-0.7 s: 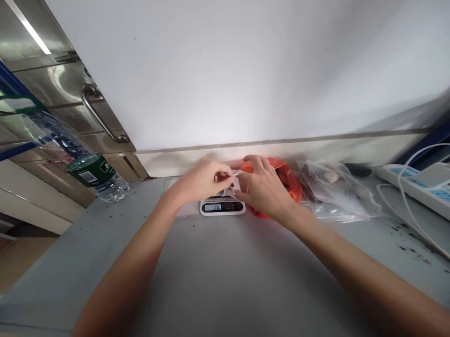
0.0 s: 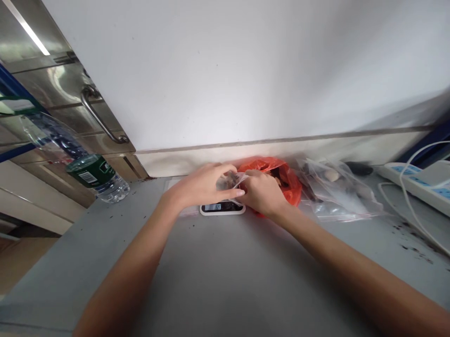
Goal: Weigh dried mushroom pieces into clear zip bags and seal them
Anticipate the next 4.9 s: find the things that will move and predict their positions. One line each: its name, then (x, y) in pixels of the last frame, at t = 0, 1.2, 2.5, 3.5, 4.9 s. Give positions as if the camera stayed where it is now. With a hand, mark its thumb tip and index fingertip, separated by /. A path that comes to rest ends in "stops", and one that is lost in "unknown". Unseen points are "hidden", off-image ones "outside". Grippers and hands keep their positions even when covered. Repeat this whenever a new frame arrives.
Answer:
left hand: (241, 191)/(238, 179) (219, 204)/(225, 167) (222, 190)/(225, 172) (212, 197)/(222, 183) (218, 184)/(213, 185)
right hand: (239, 189)/(238, 190) (261, 195)/(281, 197) (282, 180)/(298, 175) (270, 183)/(283, 189) (264, 185)/(264, 190)

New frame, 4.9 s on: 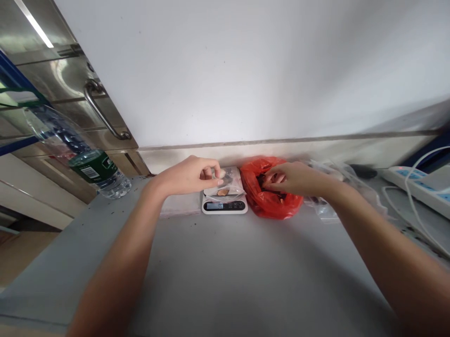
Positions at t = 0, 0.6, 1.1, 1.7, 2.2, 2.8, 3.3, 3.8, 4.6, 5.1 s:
left hand: (222, 182)/(216, 184) (223, 185)/(216, 186) (223, 185)/(217, 186) (220, 187)/(217, 187) (221, 187)/(218, 187) (214, 203)/(213, 193) (214, 198)/(212, 191) (215, 185)/(211, 187) (221, 193)/(210, 188) (213, 199)/(206, 186)
right hand: (267, 185)/(266, 190) (274, 192)/(271, 193) (264, 186)/(264, 183) (269, 189)/(269, 194) (284, 185)/(271, 181) (253, 188)/(259, 191) (235, 185)/(244, 191) (247, 180)/(256, 192) (246, 185)/(250, 193) (245, 187)/(245, 193)

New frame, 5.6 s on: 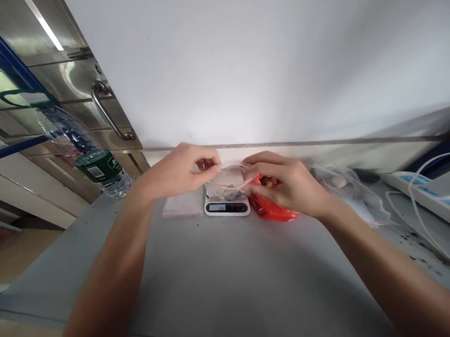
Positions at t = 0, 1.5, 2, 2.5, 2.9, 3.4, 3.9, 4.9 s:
clear zip bag: (228, 183) (249, 197) (253, 199) (252, 201) (252, 203) (246, 199) (239, 198) (240, 197)
left hand: (221, 169)/(214, 179) (231, 170)/(224, 179) (244, 174)/(241, 184) (246, 177)/(240, 189) (246, 180)/(240, 193) (246, 178)/(243, 190) (244, 175)/(235, 190) (240, 175)/(233, 188)
right hand: (246, 186)/(237, 185) (268, 182)/(265, 176) (248, 181)/(250, 192) (249, 186)/(250, 193) (249, 186)/(251, 194) (250, 184)/(250, 192) (251, 183)/(250, 191) (254, 183)/(256, 193)

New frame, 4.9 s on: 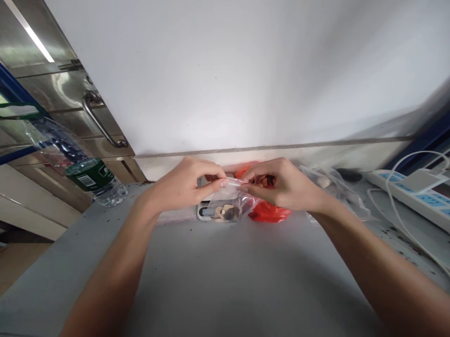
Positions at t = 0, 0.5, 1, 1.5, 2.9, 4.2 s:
clear zip bag: (228, 201) (221, 198) (220, 205) (220, 208) (229, 208) (236, 213)
left hand: (227, 180)/(221, 193) (221, 177)/(215, 190) (224, 183)/(222, 192) (223, 189)/(221, 200) (229, 186)/(222, 203) (230, 188)/(221, 205)
right hand: (240, 187)/(243, 197) (245, 185)/(244, 194) (237, 189)/(240, 198) (236, 192)/(240, 202) (242, 189)/(250, 199) (238, 195)/(252, 202)

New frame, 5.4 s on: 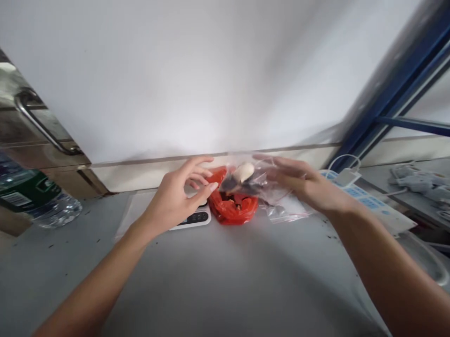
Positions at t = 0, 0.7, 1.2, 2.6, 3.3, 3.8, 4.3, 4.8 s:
clear zip bag: (250, 178) (276, 187) (279, 183) stops
clear zip bag: (136, 212) (136, 212) (136, 212) (141, 219) (186, 198) (192, 196) (196, 193) (186, 196)
left hand: (217, 187)/(217, 168) (235, 219)/(238, 212) (201, 203)/(201, 206) (166, 227)/(147, 220) (190, 183)/(179, 201) (198, 193)/(185, 203) (195, 194)/(186, 211) (190, 189)/(181, 202)
right hand: (265, 172)/(247, 161) (269, 191)/(269, 174) (223, 192)/(221, 201) (204, 203)/(201, 206) (185, 203)/(191, 211) (195, 208)/(210, 210) (196, 198)/(207, 201) (207, 192)/(198, 197)

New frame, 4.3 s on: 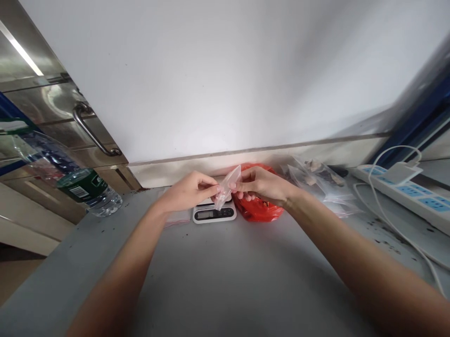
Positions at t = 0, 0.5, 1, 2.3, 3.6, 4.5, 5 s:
clear zip bag: (226, 187) (212, 190) (220, 189) (223, 192) (229, 193) (236, 195) (238, 193)
left hand: (224, 188)/(215, 204) (219, 183)/(211, 196) (242, 217)/(231, 155) (238, 205)/(231, 174) (240, 205)/(232, 175) (246, 207)/(239, 180) (252, 206)/(244, 181)
right hand: (227, 192)/(235, 195) (234, 186)/(226, 191) (224, 184)/(243, 192) (259, 198)/(243, 189) (259, 191)/(249, 192) (266, 191)/(260, 199) (268, 181)/(258, 186)

